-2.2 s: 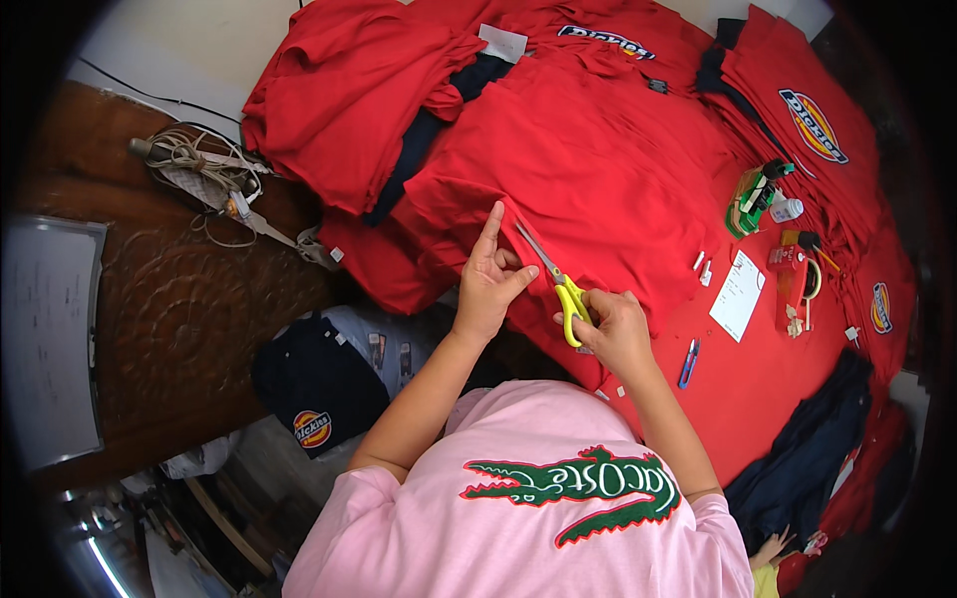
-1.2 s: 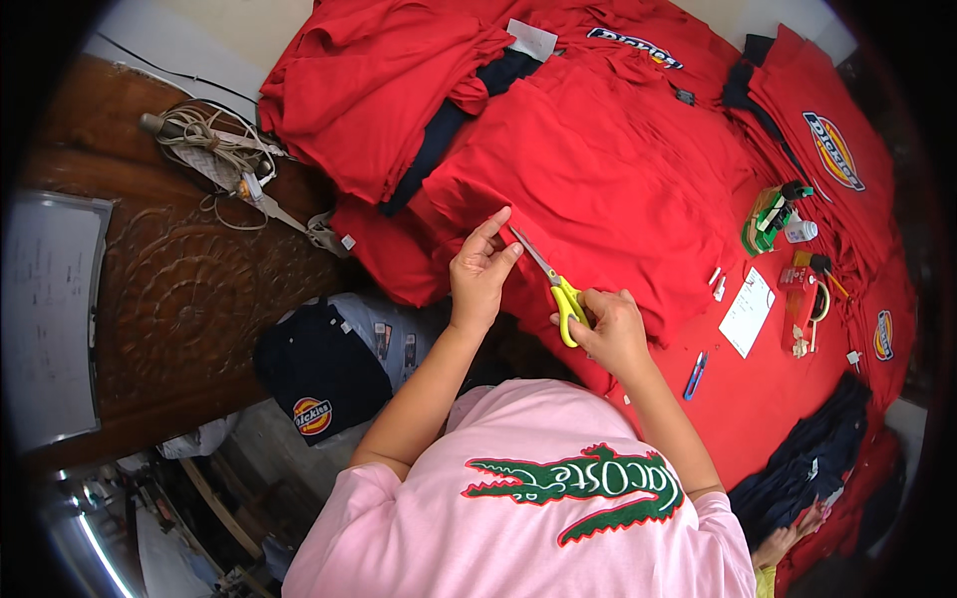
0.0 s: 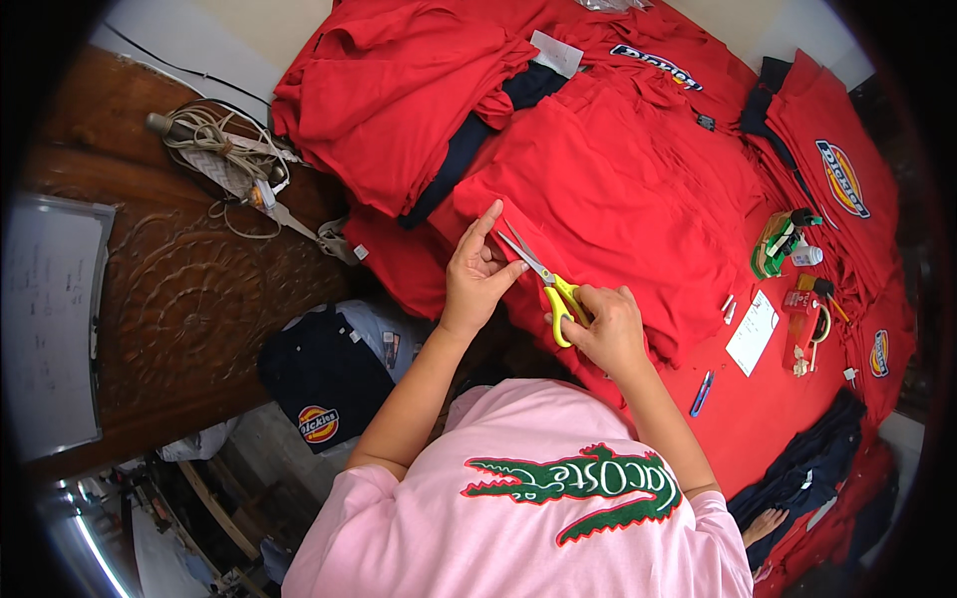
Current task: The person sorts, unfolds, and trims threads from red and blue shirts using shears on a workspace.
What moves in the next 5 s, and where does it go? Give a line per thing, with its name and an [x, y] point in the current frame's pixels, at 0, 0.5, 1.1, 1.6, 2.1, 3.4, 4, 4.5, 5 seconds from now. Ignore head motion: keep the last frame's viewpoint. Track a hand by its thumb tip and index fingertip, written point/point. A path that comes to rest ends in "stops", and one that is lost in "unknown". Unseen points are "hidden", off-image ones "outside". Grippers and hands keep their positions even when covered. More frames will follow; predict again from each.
yellow-handled shears: [550, 280] [548, 275] [539, 271] [536, 270] [533, 272] [549, 259] [540, 261] [612, 240] [659, 381]
red shirt: [598, 217] [602, 209] [596, 210] [593, 210] [588, 208] [587, 208] [587, 204] [581, 208] [576, 276]
left hand: [522, 264]/[498, 204] [520, 258]/[488, 193] [509, 253]/[477, 190] [502, 248]/[466, 192] [495, 252]/[460, 196] [508, 253]/[475, 199] [496, 230]/[479, 201] [489, 220]/[475, 193] [457, 240]/[454, 238]
right hand: [556, 319]/[583, 310] [558, 316]/[584, 311] [548, 311]/[574, 305] [549, 305]/[571, 305] [546, 309]/[570, 304] [550, 295]/[572, 293] [558, 292]/[568, 278] [601, 277]/[611, 278] [620, 371]/[637, 381]

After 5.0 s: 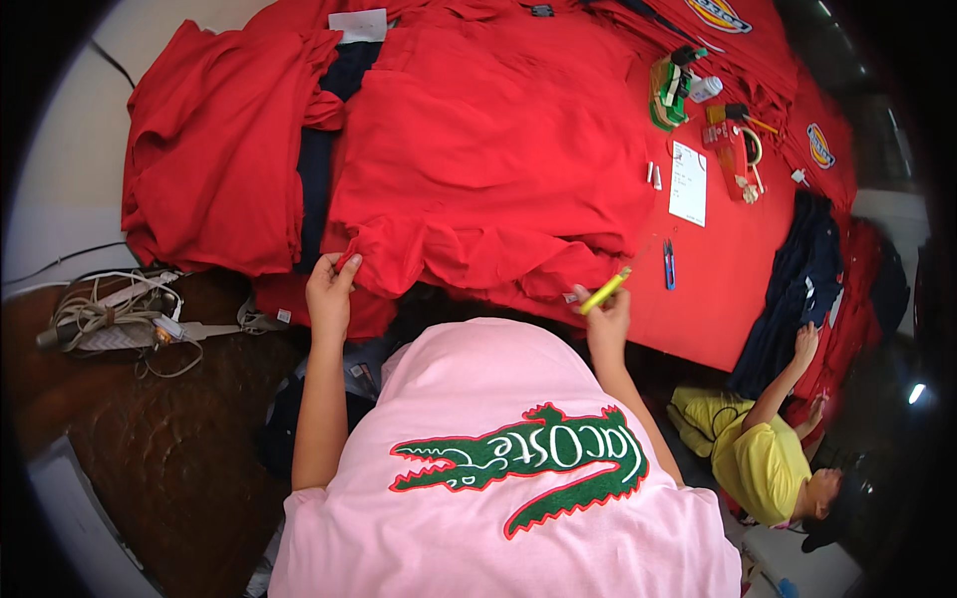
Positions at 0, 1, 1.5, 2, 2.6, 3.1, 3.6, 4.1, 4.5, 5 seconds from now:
yellow-handled shears: [621, 277] [711, 298] [714, 290] [659, 224] [562, 178] [533, 193] [533, 207] [525, 207] [518, 204] [642, 197]
red shirt: [486, 224] [495, 244] [470, 242] [492, 167] [496, 159] [494, 156] [499, 154] [494, 153] [495, 153] [486, 160]
left hand: [356, 257]/[353, 256] [275, 182]/[285, 188] [283, 192]/[289, 200] [333, 118]/[338, 119] [496, 138]/[487, 116] [478, 166]/[462, 138] [493, 191]/[469, 137] [488, 190]/[453, 137] [479, 184]/[446, 135] [470, 200]/[461, 149]
right hand: [578, 287]/[599, 286] [651, 298]/[677, 282] [657, 291]/[681, 276] [635, 251]/[645, 241] [568, 213]/[591, 204] [547, 232]/[568, 220] [549, 244]/[569, 233] [544, 243]/[557, 233] [538, 242]/[556, 230] [622, 209]/[618, 215]

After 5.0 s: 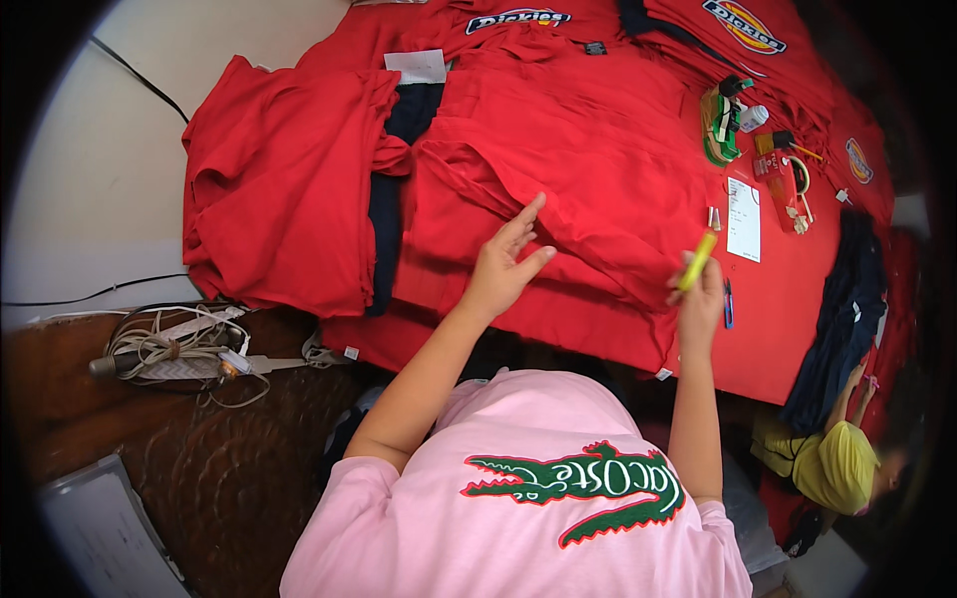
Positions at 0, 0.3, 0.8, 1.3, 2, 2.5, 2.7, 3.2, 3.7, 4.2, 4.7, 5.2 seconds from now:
yellow-handled shears: [707, 242] [757, 296] [733, 317] [796, 286] [738, 332] [748, 250] [743, 254] [764, 298] [761, 273] [740, 267] [708, 303] [705, 312]
red shirt: [561, 209] [562, 212] [551, 264] [589, 154] stops
red shirt: [553, 317] [553, 317] [553, 317] [553, 317] [585, 344] [575, 222] [578, 223] [578, 228] [578, 228] [578, 228] [567, 226] [570, 230]
left hand: [548, 250]/[537, 199] [428, 199]/[441, 183] [398, 232]/[384, 219] [419, 219]/[426, 213] [451, 325]/[455, 307] [433, 136]/[437, 134] [437, 137]/[441, 138] [544, 242]/[550, 234] [649, 282]/[650, 266] [694, 291]/[689, 266] [674, 267]/[666, 234] [676, 289]/[675, 251]
right hand: [689, 256]/[684, 261] [723, 297]/[725, 306] [700, 354]/[708, 331] [756, 286]/[762, 286] [703, 358]/[718, 335] [715, 253]/[725, 247] [715, 258]/[723, 252] [744, 310]/[735, 305] [741, 299]/[735, 301] [730, 306]/[725, 301] [716, 344]/[727, 333] [710, 352]/[725, 334]

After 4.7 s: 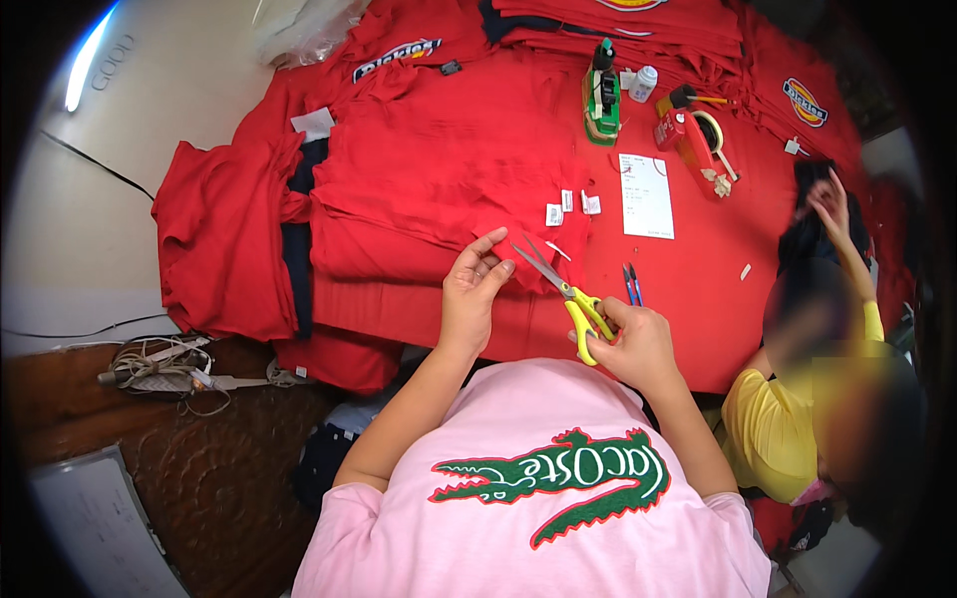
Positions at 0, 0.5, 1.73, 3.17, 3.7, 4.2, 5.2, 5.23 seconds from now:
yellow-handled shears: [570, 293] [570, 303] [567, 305] [562, 304] [555, 298] [560, 302] [550, 295] [549, 295]
left hand: [511, 264]/[502, 232] [519, 285]/[510, 247] [537, 294]/[504, 230] [528, 287]/[499, 233] [524, 286]/[493, 231] [522, 287]/[491, 233] [504, 279]/[474, 232] [503, 280]/[475, 233]
right hand: [582, 336]/[604, 323] [580, 346]/[603, 324] [571, 349]/[596, 339] [578, 340]/[594, 337] [571, 339]/[587, 325] [570, 339]/[592, 335] [561, 334]/[588, 320] [561, 334]/[587, 319]

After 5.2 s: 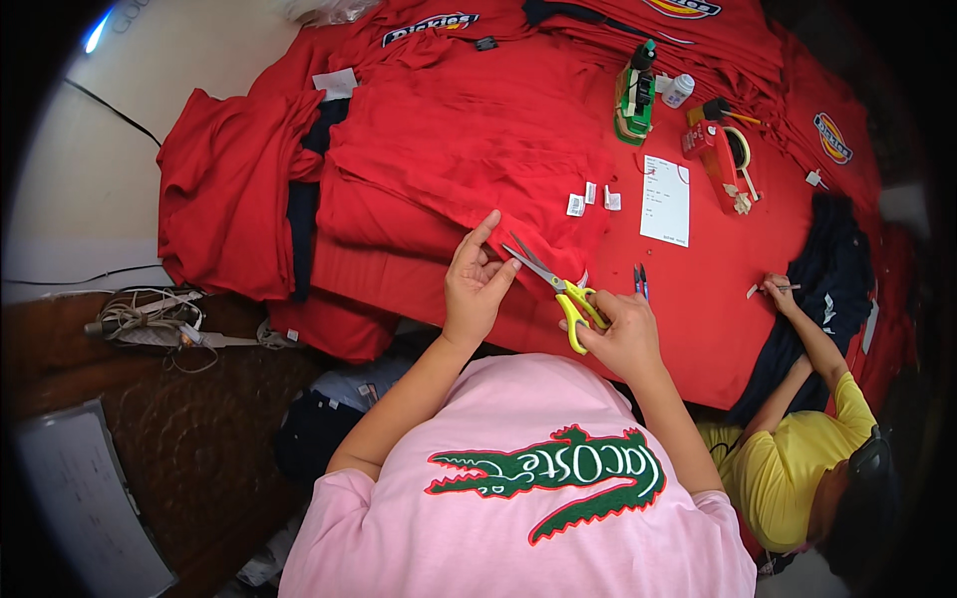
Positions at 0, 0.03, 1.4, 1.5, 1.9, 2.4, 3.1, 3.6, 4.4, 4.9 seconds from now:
yellow-handled shears: [561, 286] [560, 285] [539, 272] [532, 265] [531, 263] [522, 248] [509, 238] [496, 229] [488, 225] [477, 218]
red shirt: [441, 217] [440, 217] [432, 209] [431, 208] [429, 205] [417, 207] [403, 198] [401, 197] [397, 196] [393, 195]
left hand: [517, 263]/[493, 211] [516, 263]/[493, 212] [491, 252]/[459, 205] [494, 253]/[459, 202] [483, 247]/[450, 204] [486, 247]/[444, 195] [463, 230]/[429, 186] [457, 228]/[422, 185] [441, 220]/[407, 186] [431, 215]/[397, 182]
right hand: [568, 327]/[596, 316] [567, 326]/[596, 315] [551, 309]/[575, 306] [547, 304]/[572, 298] [548, 294]/[566, 291] [542, 283]/[559, 276] [525, 276]/[546, 266] [508, 267]/[533, 257] [506, 258]/[525, 253] [496, 251]/[512, 241]

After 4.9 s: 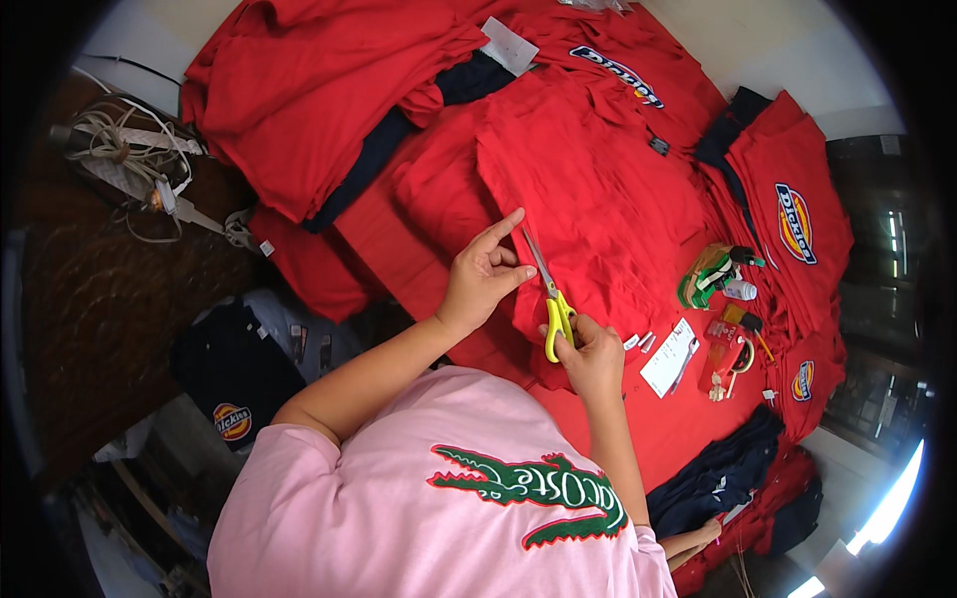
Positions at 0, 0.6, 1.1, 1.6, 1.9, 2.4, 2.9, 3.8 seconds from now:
yellow-handled shears: [553, 293] [547, 280] [542, 269] [539, 268] [539, 263] [530, 266] [512, 260] [513, 257]
left hand: [530, 271]/[517, 211] [523, 265]/[510, 203] [518, 253]/[502, 189] [514, 246]/[496, 177] [510, 246]/[491, 176] [479, 222]/[449, 158] [478, 240]/[457, 170] [476, 234]/[453, 165]
right hand: [553, 335]/[568, 333] [547, 321]/[565, 322] [546, 311]/[563, 310] [536, 309]/[561, 313] [543, 306]/[559, 306] [529, 306]/[556, 307] [515, 301]/[548, 307] [512, 298]/[543, 297]

